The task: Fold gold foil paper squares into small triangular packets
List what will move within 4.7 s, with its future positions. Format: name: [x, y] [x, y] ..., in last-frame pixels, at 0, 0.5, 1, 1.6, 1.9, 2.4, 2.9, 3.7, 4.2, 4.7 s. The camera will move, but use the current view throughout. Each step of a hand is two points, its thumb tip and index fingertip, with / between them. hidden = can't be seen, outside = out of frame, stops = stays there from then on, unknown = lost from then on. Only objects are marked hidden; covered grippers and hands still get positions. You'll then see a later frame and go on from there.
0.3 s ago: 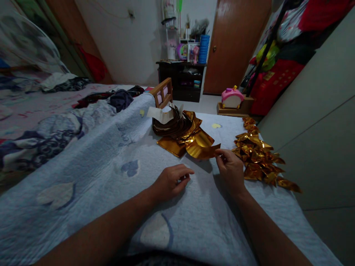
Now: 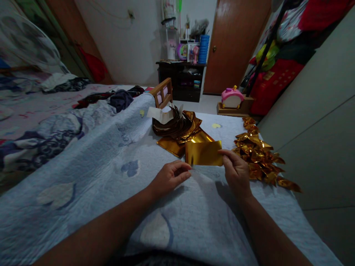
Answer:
gold foil sheet with white back: [204, 154] [201, 155] [201, 153] [191, 169] [189, 175] [191, 174] [192, 176] [193, 174] [195, 177] [194, 178]
left hand: [191, 175]/[192, 171] [189, 168]/[186, 157] [187, 167]/[183, 156] [185, 160]/[187, 154] [188, 169]/[186, 153] [192, 175]/[194, 169] [193, 173]/[196, 171] [190, 170]/[190, 173] [192, 172]/[190, 173] [190, 169]/[189, 171]
right hand: [223, 156]/[217, 153] [219, 161]/[213, 156] [213, 162]/[215, 155] [204, 181]/[197, 182] [199, 190]/[192, 192] [199, 176]/[197, 177] [200, 174]/[201, 176] stops

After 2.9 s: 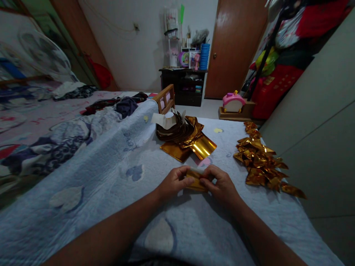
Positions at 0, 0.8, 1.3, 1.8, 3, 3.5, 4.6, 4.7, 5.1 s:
left hand: [196, 178]/[199, 176] [194, 175]/[194, 178] stops

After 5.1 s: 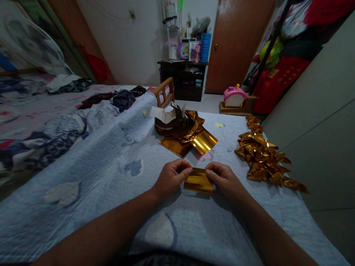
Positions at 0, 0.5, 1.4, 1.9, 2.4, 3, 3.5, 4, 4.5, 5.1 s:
left hand: [192, 169]/[191, 172] [192, 169]/[192, 172] [188, 171]/[189, 174] [188, 170]/[190, 169] [191, 173]/[194, 177] [195, 184]/[195, 178] [195, 191]/[194, 178] [196, 195]/[194, 178] [194, 196]/[195, 177] [196, 202]/[196, 177]
right hand: [204, 172]/[204, 177] [204, 172]/[204, 177] [203, 171]/[204, 173] [204, 171]/[204, 174] [204, 171]/[203, 169] [204, 172]/[200, 176] [195, 183]/[199, 177] [196, 187]/[201, 176] [209, 190]/[205, 166] [206, 195]/[202, 187]

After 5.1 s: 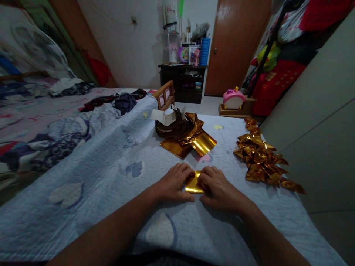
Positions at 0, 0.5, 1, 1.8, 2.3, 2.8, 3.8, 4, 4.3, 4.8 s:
gold foil sheet with white back: [195, 183] [196, 175] [199, 171] [195, 163] [198, 165] [197, 172] stops
left hand: [196, 203]/[195, 178] [192, 180]/[195, 180] [193, 175]/[199, 172] [191, 170]/[195, 170] [194, 174]/[198, 173] [193, 182]/[195, 182] [191, 177]/[190, 179] [191, 175]/[188, 178] stops
right hand: [205, 196]/[201, 188] [203, 181]/[198, 182] [207, 173]/[196, 171] [209, 169]/[202, 170] [203, 176]/[201, 173] [200, 179]/[197, 181] [205, 175]/[204, 179] [206, 175]/[205, 179] stops

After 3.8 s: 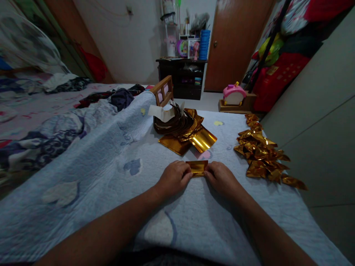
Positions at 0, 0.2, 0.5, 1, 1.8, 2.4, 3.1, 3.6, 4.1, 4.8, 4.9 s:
right hand: [205, 172]/[204, 176] [206, 172]/[205, 176] [205, 171]/[206, 176] [205, 171]/[207, 176] [205, 171]/[207, 175] [201, 172]/[197, 176] [195, 171]/[197, 171] [194, 171]/[197, 171] [199, 172]/[200, 168] [213, 168]/[210, 165] [210, 168]/[209, 164]

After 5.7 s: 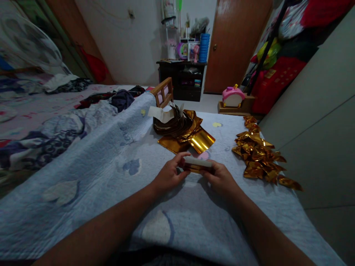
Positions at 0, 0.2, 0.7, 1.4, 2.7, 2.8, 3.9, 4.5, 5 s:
left hand: [190, 172]/[191, 156] [194, 170]/[194, 164] [191, 163]/[187, 162] [192, 166]/[188, 165] [191, 168]/[190, 167] [191, 169]/[191, 167] [191, 169]/[191, 167] [188, 171]/[191, 159] [188, 164]/[187, 164]
right hand: [201, 171]/[197, 167] [198, 170]/[195, 162] [195, 174]/[193, 169] [198, 171]/[197, 157] [200, 170]/[196, 158] [201, 169]/[198, 165] [196, 172]/[193, 170] [202, 176]/[197, 175] [202, 169]/[200, 163]

